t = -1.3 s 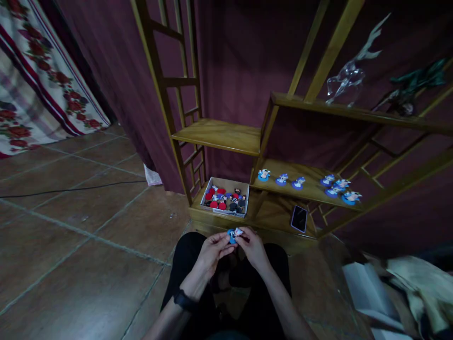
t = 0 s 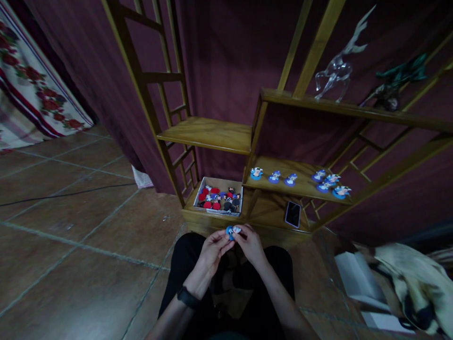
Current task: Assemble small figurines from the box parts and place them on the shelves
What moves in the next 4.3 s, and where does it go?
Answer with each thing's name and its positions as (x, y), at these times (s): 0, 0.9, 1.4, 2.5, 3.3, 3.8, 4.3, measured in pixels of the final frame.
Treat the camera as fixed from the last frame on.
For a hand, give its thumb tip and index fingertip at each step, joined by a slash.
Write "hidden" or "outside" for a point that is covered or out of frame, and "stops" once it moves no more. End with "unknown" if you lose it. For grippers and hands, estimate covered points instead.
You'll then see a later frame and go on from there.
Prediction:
white figurine with light blue base: (233, 231) (231, 231) (229, 231) (232, 233) (240, 232) (245, 234) (243, 233)
left hand: (229, 238)/(228, 232) (227, 236)/(227, 232) (227, 236)/(227, 230) (233, 242)/(232, 227) (232, 243)/(241, 231) (237, 246)/(247, 232) (243, 242)/(245, 231)
right hand: (236, 234)/(233, 230) (237, 235)/(233, 226) (236, 234)/(233, 227) (236, 238)/(233, 229) (241, 240)/(241, 229) (247, 242)/(246, 231) (246, 238)/(244, 230)

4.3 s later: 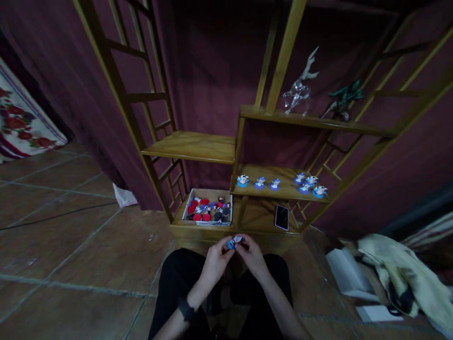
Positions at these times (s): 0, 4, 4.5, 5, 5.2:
white figurine with light blue base: (234, 242) (241, 170) (242, 170) (242, 171) (241, 174)
right hand: (237, 246)/(235, 238) (242, 173)/(239, 170) (242, 172)/(239, 168) (242, 170)/(240, 168) (247, 166)/(243, 162)

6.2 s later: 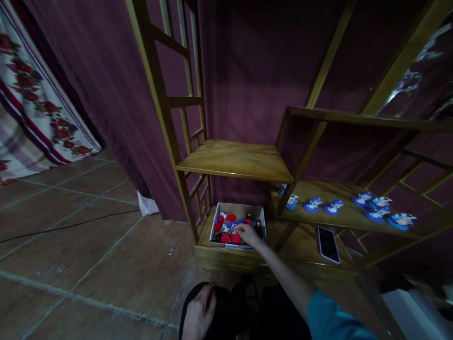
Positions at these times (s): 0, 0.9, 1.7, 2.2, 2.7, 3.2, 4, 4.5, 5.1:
left hand: (213, 294)/(217, 284) (211, 288)/(215, 282) (211, 282)/(216, 278) (210, 283)/(216, 276) (208, 295)/(214, 285) (206, 299)/(212, 284) (208, 291)/(213, 279) stops

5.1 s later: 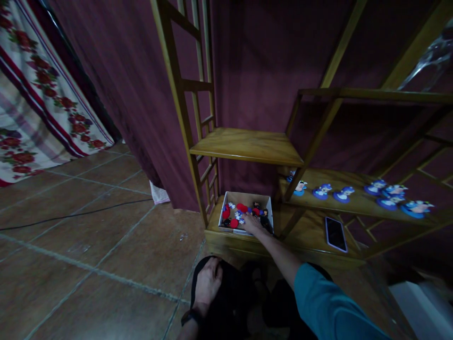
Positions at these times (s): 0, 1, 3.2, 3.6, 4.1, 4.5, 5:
purple and white figurine body: (240, 218) (264, 226) (268, 222) (268, 222) (266, 223) (260, 227) (257, 230)
round purple figurine base: (250, 211) (250, 211) hidden (243, 214) (246, 225) (250, 229) (248, 233)
left hand: (219, 269)/(223, 261) (231, 232)/(234, 229) unknown
right hand: (243, 225)/(240, 220) (263, 228)/(264, 223) (269, 222)/(269, 220) (268, 223)/(268, 221) (269, 226)/(270, 222) (262, 230)/(262, 225) (258, 233)/(258, 227)

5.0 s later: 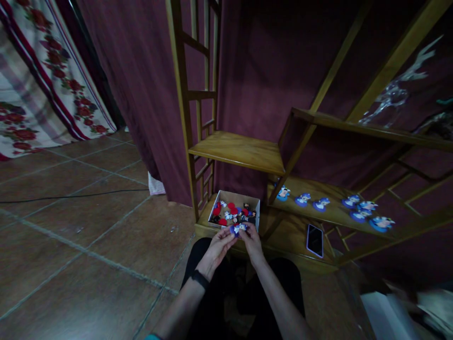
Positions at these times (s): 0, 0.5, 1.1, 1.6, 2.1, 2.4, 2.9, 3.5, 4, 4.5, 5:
purple and white figurine body: (241, 228) (240, 228) (241, 225) (240, 226) (239, 229) (239, 229) (239, 232) (239, 230) (239, 232) (238, 235) (237, 237)
left hand: (234, 237)/(232, 228) (232, 235)/(230, 229) (234, 230)/(233, 227) (233, 232)/(232, 228) (233, 233)/(233, 230) (233, 235)/(233, 232) (233, 236)/(233, 234) (234, 235)/(234, 232) (232, 237)/(233, 235) stops
right hand: (241, 230)/(243, 225) (240, 231)/(241, 224) (241, 228)/(244, 223) (241, 229)/(243, 224) (241, 233)/(242, 226) (241, 234)/(242, 228) (240, 236)/(240, 232) (241, 235)/(241, 229) (240, 237)/(239, 233) (239, 239)/(236, 233) (240, 241)/(233, 236)

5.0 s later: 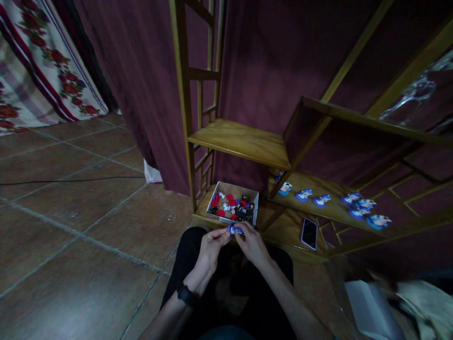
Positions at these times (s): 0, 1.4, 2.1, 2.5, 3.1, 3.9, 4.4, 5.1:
round purple figurine base: (231, 229) (231, 237) (234, 241) (237, 242) (234, 238) (234, 233) stops
right hand: (239, 234)/(232, 228) (237, 236)/(235, 226) (238, 240)/(236, 233) (245, 237)/(242, 228) (239, 235)/(238, 232) (238, 234)/(236, 227) (238, 234)/(238, 234) (239, 231)/(236, 227)

